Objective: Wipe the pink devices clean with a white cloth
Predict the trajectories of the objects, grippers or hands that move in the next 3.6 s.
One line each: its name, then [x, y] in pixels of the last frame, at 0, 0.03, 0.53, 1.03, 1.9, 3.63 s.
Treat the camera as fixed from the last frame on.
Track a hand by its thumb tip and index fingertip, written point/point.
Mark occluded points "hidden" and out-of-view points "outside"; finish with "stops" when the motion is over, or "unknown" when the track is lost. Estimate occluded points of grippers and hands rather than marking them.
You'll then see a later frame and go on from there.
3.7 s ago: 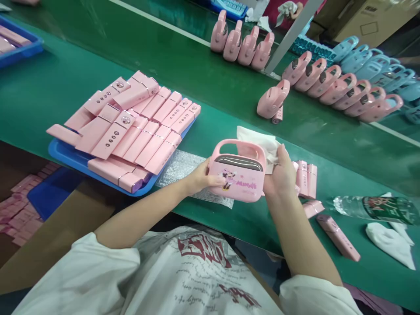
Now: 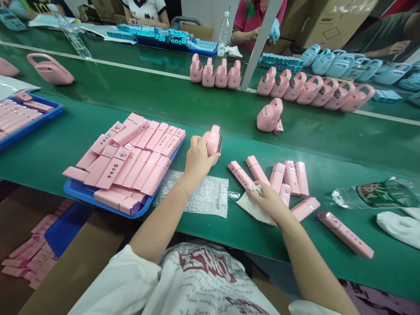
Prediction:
pink speaker with handle: [212, 144] [213, 140] [200, 98] [189, 97] [229, 112] [229, 112]
white cloth: [254, 206] [254, 204] [243, 195] [218, 137] [221, 165] [249, 170]
pink rectangular microphone: [241, 177] [241, 176] [230, 169] [209, 119] [246, 124] [246, 124]
pink rectangular microphone: [131, 131] [131, 131] [131, 131] [131, 131] hidden [218, 164]
left hand: [216, 154]/[208, 146] [217, 150]/[210, 141] [209, 108]/[203, 96] [200, 108]/[191, 98] unknown
right hand: [247, 189]/[248, 188] [247, 188]/[248, 188] [239, 181]/[241, 179] [212, 125]/[215, 130] [222, 161]/[221, 158] [252, 172]/[242, 165]

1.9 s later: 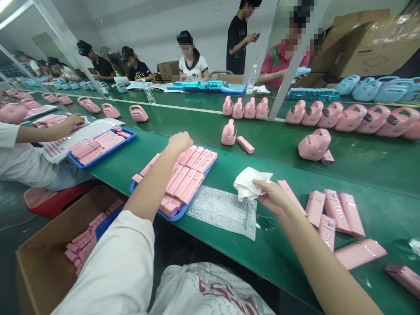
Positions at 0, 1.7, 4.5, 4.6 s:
white cloth: [250, 183] [278, 189] [259, 182] [246, 199]
right hand: [251, 180]/[251, 177] [282, 191]/[271, 184] [260, 198]/[250, 187] [253, 213]/[238, 202]

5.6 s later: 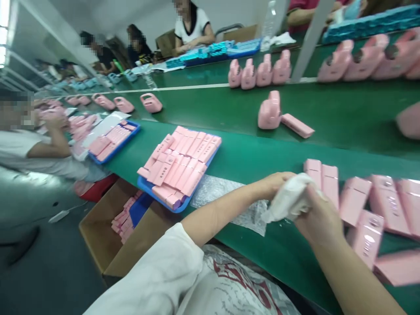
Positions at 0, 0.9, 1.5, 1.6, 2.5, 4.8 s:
white cloth: [289, 198] [283, 194] [294, 181] [311, 173] [328, 171] [262, 185]
pink rectangular microphone: [163, 168] [160, 163] [272, 161] [273, 164] [281, 180] hidden
left hand: [296, 188]/[305, 183] [163, 167]/[160, 162] [275, 156]/[272, 160] [275, 150]/[282, 166] [267, 153]/[291, 180] unknown
right hand: [302, 183]/[286, 182] [291, 178]/[286, 176] [310, 170]/[302, 167] [330, 167]/[317, 162] [327, 176]/[319, 162] [256, 202]/[244, 189]

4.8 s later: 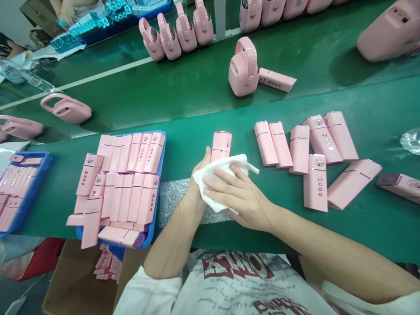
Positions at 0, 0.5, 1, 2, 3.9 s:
white cloth: [222, 179] [269, 144] [259, 157] [260, 150] [231, 170]
pink rectangular microphone: [89, 174] [89, 174] [113, 168] [206, 145] [235, 145]
right hand: [222, 202]/[204, 193] [283, 135]/[267, 133] [276, 144]/[264, 145] [284, 135]/[265, 134] [236, 190]/[217, 176]

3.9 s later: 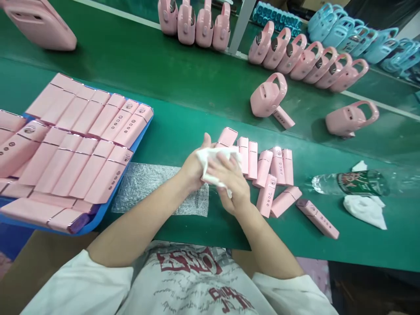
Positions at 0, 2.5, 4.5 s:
white cloth: [219, 165] [155, 222] hidden
left hand: [213, 132]/[229, 155] [117, 282]/[119, 275] unknown
right hand: [218, 184]/[205, 168] [140, 228]/[159, 213] unknown

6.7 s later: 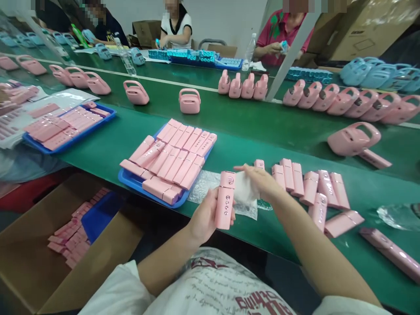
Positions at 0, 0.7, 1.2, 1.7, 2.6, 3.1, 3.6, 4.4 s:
white cloth: [245, 186] [237, 182] [262, 168] [244, 172] [245, 174] [260, 174] [235, 211] [253, 203]
pink rectangular microphone: [225, 200] [233, 184] [233, 185] [228, 188] [229, 195] [230, 193] [245, 184] [266, 171]
left hand: [212, 186]/[231, 195] [208, 168]/[242, 178] [235, 176]/[238, 186] [222, 170]/[240, 185] [227, 174]/[237, 192] [228, 174]/[242, 184] unknown
right hand: [242, 162]/[234, 169] [240, 197]/[228, 182] [270, 167]/[264, 163] [248, 184]/[240, 172] [244, 194]/[240, 174] [268, 172]/[262, 167] [241, 212]/[226, 212] [258, 190]/[246, 203]

